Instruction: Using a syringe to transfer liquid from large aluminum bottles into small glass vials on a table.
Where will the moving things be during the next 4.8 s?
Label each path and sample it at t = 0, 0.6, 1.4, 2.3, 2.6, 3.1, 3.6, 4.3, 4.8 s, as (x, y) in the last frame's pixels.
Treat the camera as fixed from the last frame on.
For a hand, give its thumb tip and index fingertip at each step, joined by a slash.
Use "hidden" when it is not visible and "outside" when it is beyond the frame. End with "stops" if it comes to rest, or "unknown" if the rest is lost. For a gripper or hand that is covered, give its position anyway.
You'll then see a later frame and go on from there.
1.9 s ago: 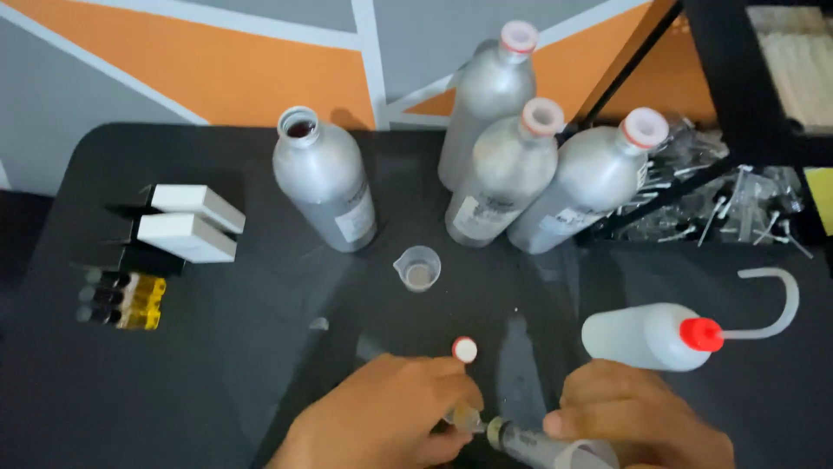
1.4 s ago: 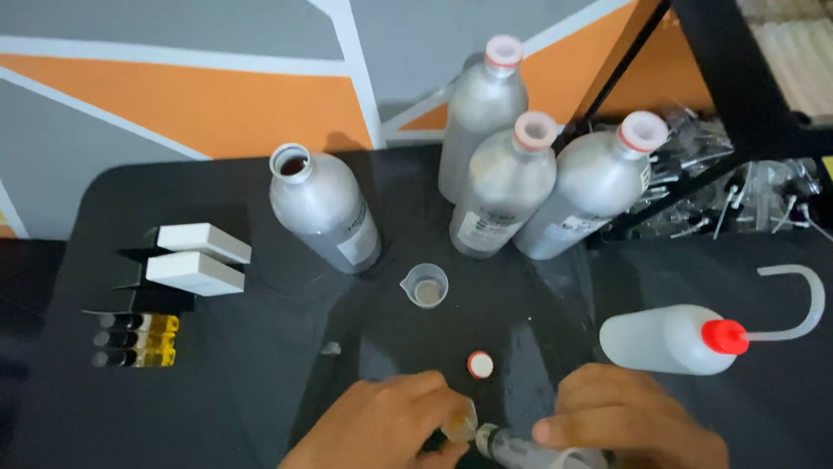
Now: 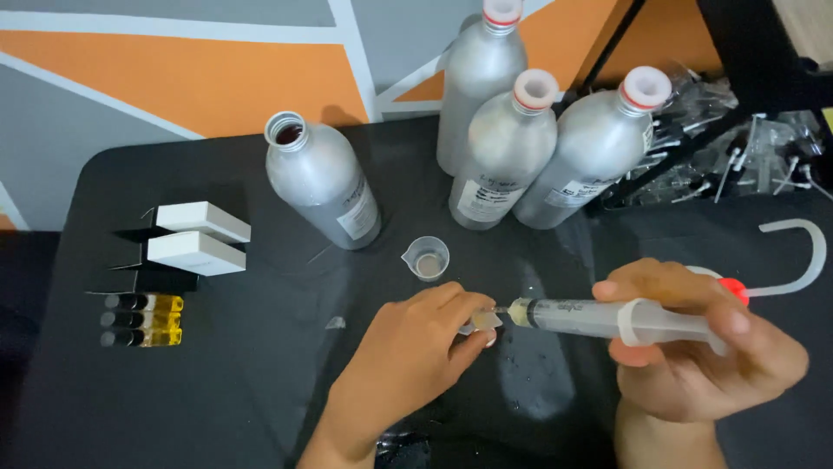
plastic syringe with tube: (592, 318) (624, 343) (604, 367) (617, 359) (625, 359) (618, 362) (633, 354) (580, 351) (542, 318)
small graduated cylinder: (479, 322) (487, 327) (502, 343) (513, 349) (510, 350) (506, 347) (492, 337) (481, 329) (486, 331)
left hand: (488, 341)/(488, 314) (492, 345)/(491, 318) (504, 360)/(505, 335) (511, 363)/(512, 343) (509, 364)/(512, 344) (512, 363)/(512, 340) (498, 351)/(495, 331) (489, 344)/(484, 326) (491, 350)/(491, 330)
right hand: (630, 350)/(727, 314) (667, 385)/(793, 364) (680, 420)/(708, 374) (659, 401)/(762, 374) (667, 393)/(769, 366) (649, 399)/(732, 367) (697, 397)/(776, 372) (620, 382)/(673, 340) (555, 342)/(593, 271)

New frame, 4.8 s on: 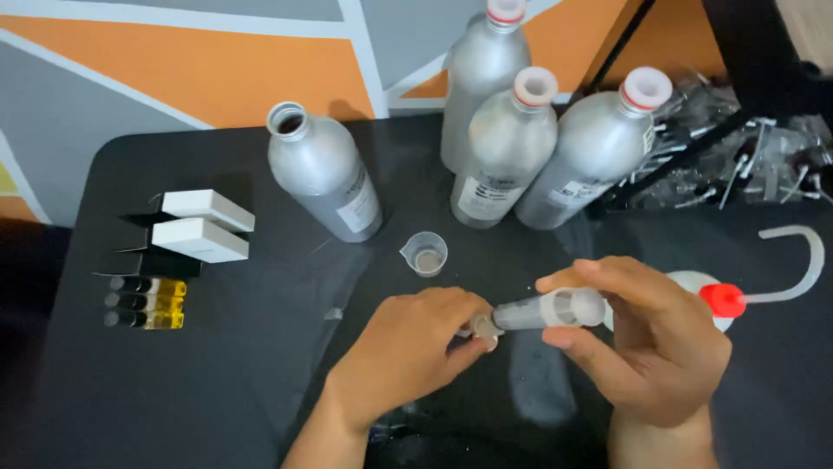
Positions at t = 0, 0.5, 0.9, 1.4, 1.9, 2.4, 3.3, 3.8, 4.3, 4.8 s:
plastic syringe with tube: (534, 313) (578, 321) (588, 316) (597, 319) (615, 331) (568, 329) (592, 351) (593, 349) (623, 361) (593, 353)
small graduated cylinder: (480, 326) (472, 319) (468, 316) (463, 317) (464, 315) (470, 324) (483, 340) (482, 341) (476, 336) (472, 334)
left hand: (485, 344)/(486, 325) (479, 330)/(477, 317) (476, 330)/(471, 315) (469, 332)/(466, 314) (470, 328)/(466, 316) (476, 336)/(473, 317) (482, 351)/(472, 341) (480, 354)/(475, 335) (476, 351)/(465, 333) (475, 351)/(464, 333)
right hand: (546, 337)/(586, 267) (620, 349)/(678, 314) (635, 349)/(703, 317) (634, 349)/(729, 329) (720, 332)/(660, 310) (610, 370)/(696, 338) (738, 363)/(669, 335) (660, 343)/(723, 344) (669, 349)/(702, 379) (647, 391)/(714, 348)

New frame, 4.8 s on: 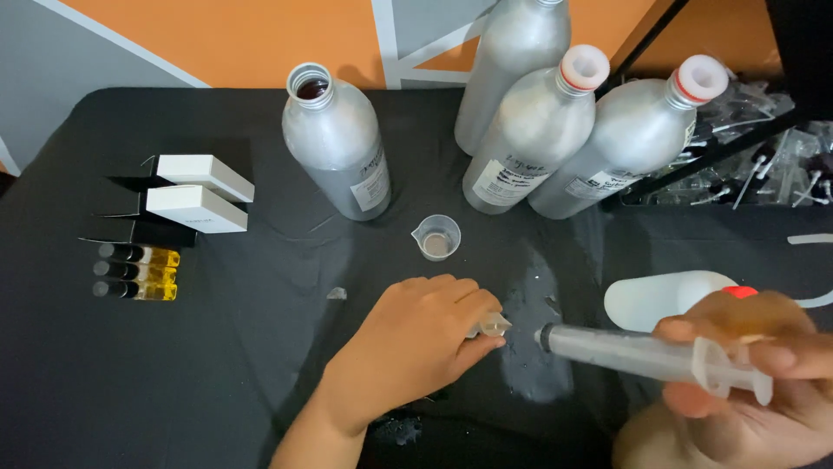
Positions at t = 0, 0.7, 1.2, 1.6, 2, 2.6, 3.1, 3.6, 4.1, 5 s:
plastic syringe with tube: (625, 353) (614, 355) (602, 372) (683, 456) outside outside (644, 447) (623, 438) (602, 426) (552, 331)
small graduated cylinder: (489, 324) (487, 327) (475, 328) (468, 339) (482, 368) (446, 388) (442, 380) stops
left hand: (497, 343)/(486, 324) (492, 345)/(487, 323) (485, 346)/(482, 329) (484, 367)/(478, 353) (494, 412)/(489, 388) (463, 434)/(460, 409) (436, 456)/(391, 369) outside/(324, 454) (335, 461)/(333, 440) (456, 411)/(456, 363)
right hand: (681, 395)/(758, 357) (656, 391)/(737, 358) (622, 392)/(708, 368) (695, 453)/outside outside (691, 465)/(703, 452) (685, 439)/(690, 434) (644, 438)/(658, 458) (622, 433)/(644, 457) (561, 346)/(582, 364)

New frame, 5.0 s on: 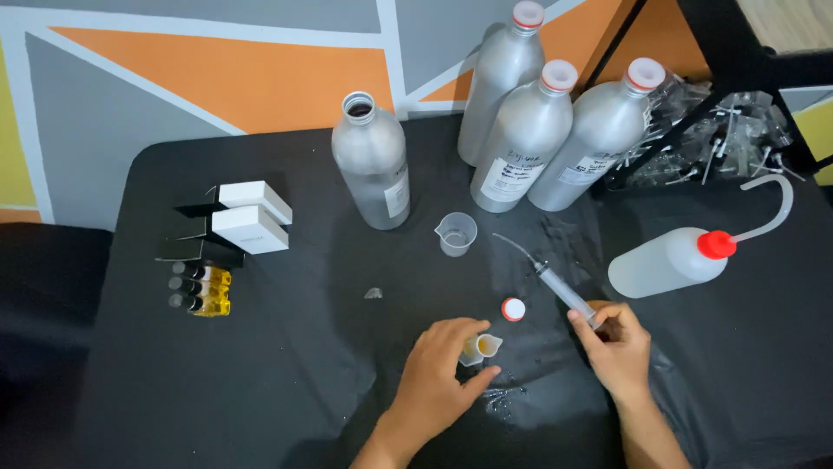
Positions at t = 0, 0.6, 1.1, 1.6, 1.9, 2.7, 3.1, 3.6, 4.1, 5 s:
small graduated cylinder: (479, 349) (480, 348) (482, 349) (480, 351) (479, 347) (446, 328) (462, 342) stops
wash bottle with red cap: (666, 263) (666, 263) (666, 263) (669, 263) (669, 262) (585, 327) (555, 369) (525, 378) stops
left hand: (494, 369)/(488, 328) (504, 358)/(493, 325) (509, 368)/(481, 314) (501, 364)/(483, 331) (493, 352)/(485, 338) (447, 333)/(452, 301) (464, 344)/(474, 318) (467, 344)/(474, 319) (460, 341)/(470, 317) (464, 338)/(470, 313)
right hand: (576, 315)/(596, 328) (625, 315)/(636, 332) (629, 306)/(692, 298) (619, 283)/(692, 269) (627, 275)/(689, 265) (579, 361)/(561, 305) (567, 400)/(522, 310) (533, 412)/(507, 346) (538, 401)/(502, 362) (539, 396)/(501, 357)

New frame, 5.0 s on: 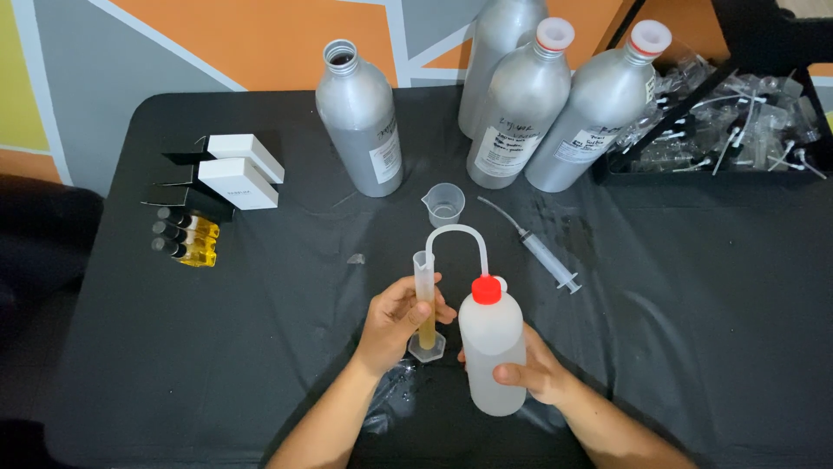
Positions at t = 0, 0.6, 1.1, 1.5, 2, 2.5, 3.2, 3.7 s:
wash bottle with red cap: (493, 348) (493, 350) (492, 350) (492, 349) (492, 350) (494, 352) (531, 340) (662, 268)
left hand: (429, 305)/(441, 283) (429, 305)/(441, 283) (428, 304)/(440, 283) (428, 305)/(440, 284) (427, 305)/(439, 282) (427, 304)/(439, 279) (434, 307)/(441, 288) (445, 312)/(445, 289)
right hand: (496, 369)/(468, 330) (496, 374)/(468, 330) (496, 370)/(468, 329) (495, 371)/(469, 328) (496, 373)/(469, 324) (499, 380)/(472, 328) (537, 371)/(508, 300) (617, 272)/(689, 251)

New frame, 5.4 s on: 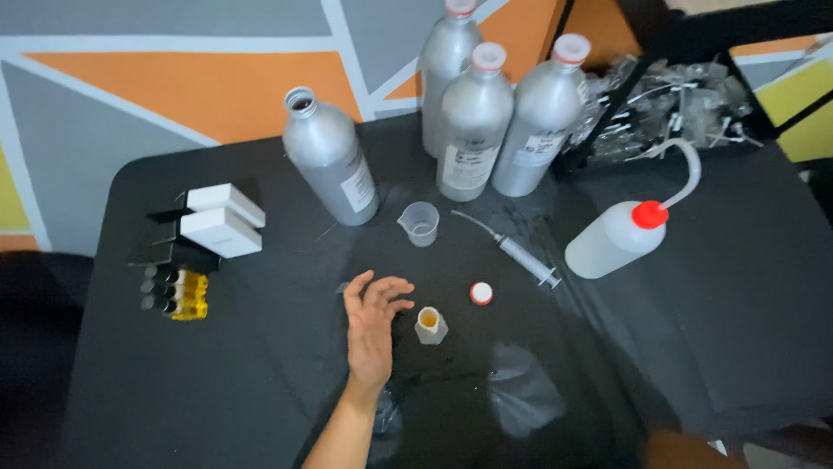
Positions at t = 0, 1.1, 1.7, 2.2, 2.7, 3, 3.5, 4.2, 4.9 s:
small graduated cylinder: (429, 324) (429, 324) (432, 328) (456, 314) (454, 309) (456, 311) (487, 292) (505, 260) (501, 258)
small clear plastic beaker: (419, 223) (419, 223) (419, 223) (419, 223) (419, 223) (419, 223) (410, 240) (440, 284) (449, 293)
left hand: (350, 314)/(371, 274) (370, 302)/(389, 282) (398, 291)/(386, 289) (307, 291)/(292, 309) (378, 275)/(377, 260) (445, 253)/(391, 217) (448, 245)/(406, 221) (458, 302)/(428, 253) (464, 312)/(437, 262)

